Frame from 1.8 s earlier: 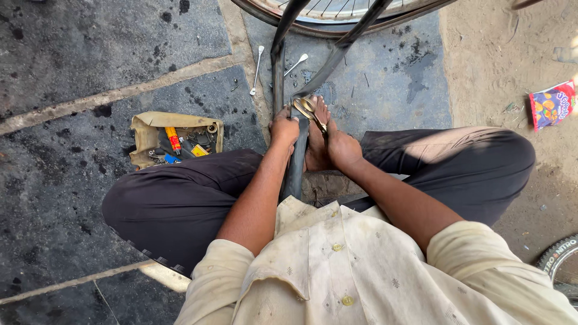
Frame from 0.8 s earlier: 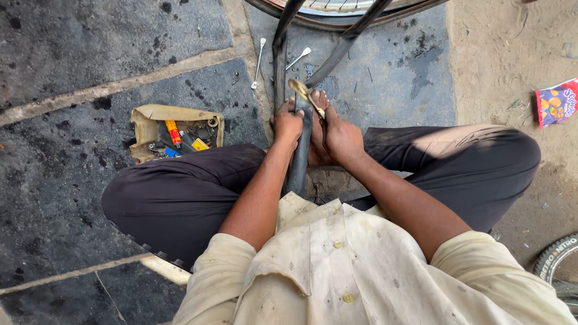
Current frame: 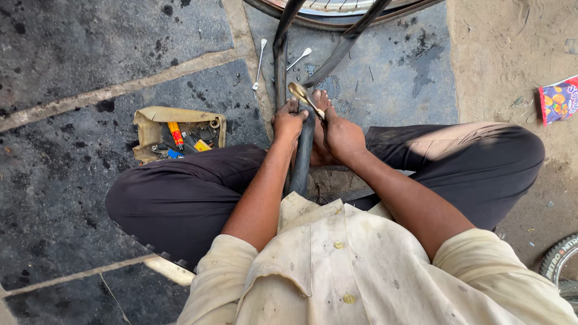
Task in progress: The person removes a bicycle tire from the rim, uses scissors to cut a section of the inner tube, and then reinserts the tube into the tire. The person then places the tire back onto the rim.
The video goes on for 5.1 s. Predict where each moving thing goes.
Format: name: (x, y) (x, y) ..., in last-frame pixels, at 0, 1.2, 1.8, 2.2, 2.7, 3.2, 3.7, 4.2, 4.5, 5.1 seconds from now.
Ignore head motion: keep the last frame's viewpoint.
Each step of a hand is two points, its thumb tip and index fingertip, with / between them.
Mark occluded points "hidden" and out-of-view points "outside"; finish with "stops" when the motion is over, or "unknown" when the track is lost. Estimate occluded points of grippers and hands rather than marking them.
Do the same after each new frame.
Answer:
brass-handled scissors: (310, 102) (314, 99) (321, 93) (315, 107) (310, 104) (310, 108) (312, 109) (315, 100) (314, 101) (311, 106)
left hand: (309, 109)/(303, 104) (310, 120)/(306, 115) (310, 112)/(309, 114) (310, 113)/(306, 118) (310, 113)/(307, 116) (307, 115)/(303, 114) (306, 118)/(303, 117) (303, 117)/(298, 107) stops
right hand: (326, 127)/(331, 120) (330, 127)/(335, 123) (326, 120)/(335, 116) (326, 123)/(333, 111) (321, 124)/(328, 113) (321, 124)/(325, 114) (318, 121)/(327, 114) (320, 119)/(325, 101) stops

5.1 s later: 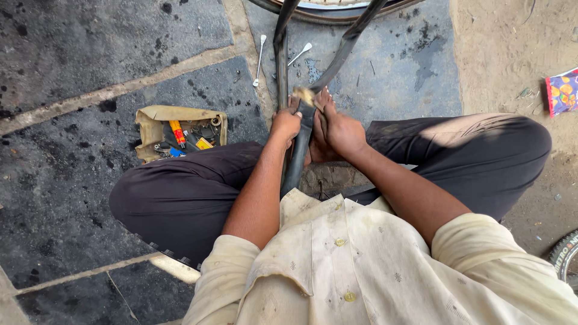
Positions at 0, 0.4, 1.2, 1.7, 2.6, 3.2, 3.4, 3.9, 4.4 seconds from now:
brass-handled scissors: (312, 102) (314, 101) (318, 101) (319, 96) (320, 104) (317, 103) (315, 103) (320, 93) (312, 98)
left hand: (303, 111)/(300, 105) (302, 110)/(298, 96) (300, 111)/(299, 108) (298, 112)/(297, 108) (296, 113)/(297, 112) (295, 108)/(296, 107) (296, 107)/(296, 104) (300, 111)/(300, 111) (306, 113)/(305, 116)
right hand: (321, 113)/(327, 100) (320, 116)/(328, 107) (323, 118)/(330, 105) (324, 112)/(331, 104) (322, 119)/(328, 109) (323, 120)/(331, 109) (323, 115)/(331, 111) (322, 114)/(330, 104) (320, 117)/(327, 113)

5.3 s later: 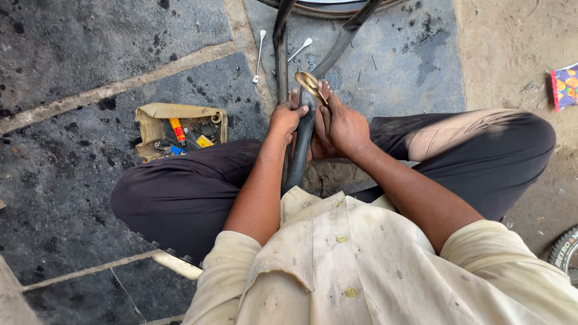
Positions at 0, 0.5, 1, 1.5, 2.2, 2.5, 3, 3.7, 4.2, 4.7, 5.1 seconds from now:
brass-handled scissors: (315, 91) (317, 89) (313, 100) (319, 101) (312, 95) (313, 94) (311, 100) (314, 103) (319, 87) (315, 92) (319, 87)

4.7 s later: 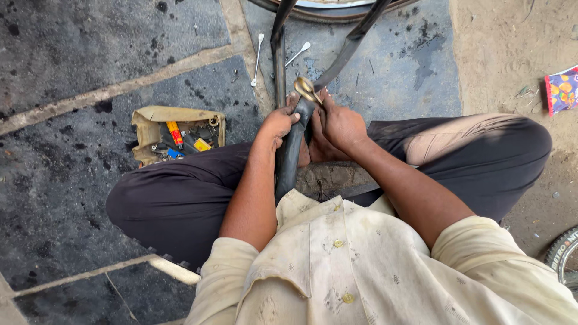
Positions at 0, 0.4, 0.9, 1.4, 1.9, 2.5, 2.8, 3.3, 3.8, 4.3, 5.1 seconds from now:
right hand: (319, 114)/(328, 111) (320, 113)/(329, 106) (316, 118)/(322, 95) (315, 118)/(322, 103) (321, 117)/(328, 100) (317, 120)/(323, 98) (318, 118)/(323, 95) (317, 119)/(324, 105) (319, 116)/(326, 109) (318, 115)/(322, 100) (316, 110)/(324, 97)

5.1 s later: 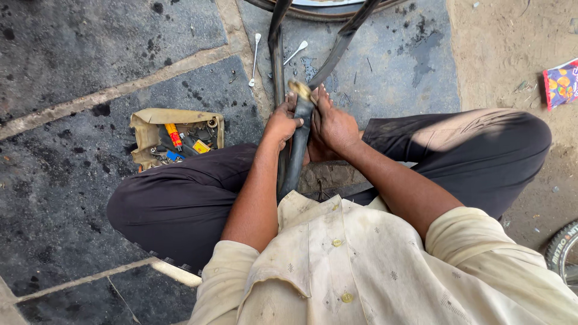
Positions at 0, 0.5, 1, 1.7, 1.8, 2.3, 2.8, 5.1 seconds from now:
brass-handled scissors: (308, 96) (298, 95) (407, 85) (194, 142) (194, 144) (185, 157) (185, 157) hidden
black bicycle inner tube: (302, 125) (268, 106) (315, 164) (309, 154) (312, 149) (328, 139) (273, 139) (251, 70)
short grey rubber-covered stick: hidden hidden (333, 96) (170, 138) (167, 137) (177, 140) stops
left hand: (303, 120)/(299, 105) (263, 92)/(257, 90) (332, 94)/(337, 91) (179, 110)/(181, 112) (173, 113)/(171, 115) (234, 99)/(223, 101) (278, 109)/(284, 130) unknown
right hand: (315, 109)/(322, 96) (298, 111)/(306, 94) (372, 107)/(374, 101) (316, 158)/(299, 153) (314, 162)/(301, 157) (330, 164)/(327, 161) (292, 130)/(288, 115) outside

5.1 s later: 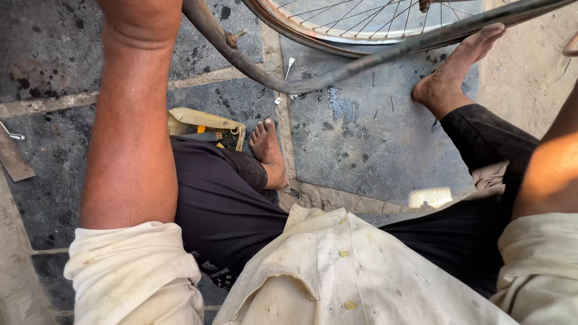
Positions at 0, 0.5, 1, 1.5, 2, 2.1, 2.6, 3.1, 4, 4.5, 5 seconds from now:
black bicycle inner tube: (280, 85) (333, 57) (308, 15) outside outside outside outside outside outside outside outside
right hand: (483, 22)/(487, 27) (473, 30)/(471, 39) (377, 68)/(373, 76) (325, 65)/(325, 50) (250, 54)/(254, 33) (239, 43)/(243, 34) (284, 64)/(286, 59) (276, 45)/(280, 40) (266, 58)/(270, 46) (267, 68)/(270, 53) (244, 71)/(244, 54)

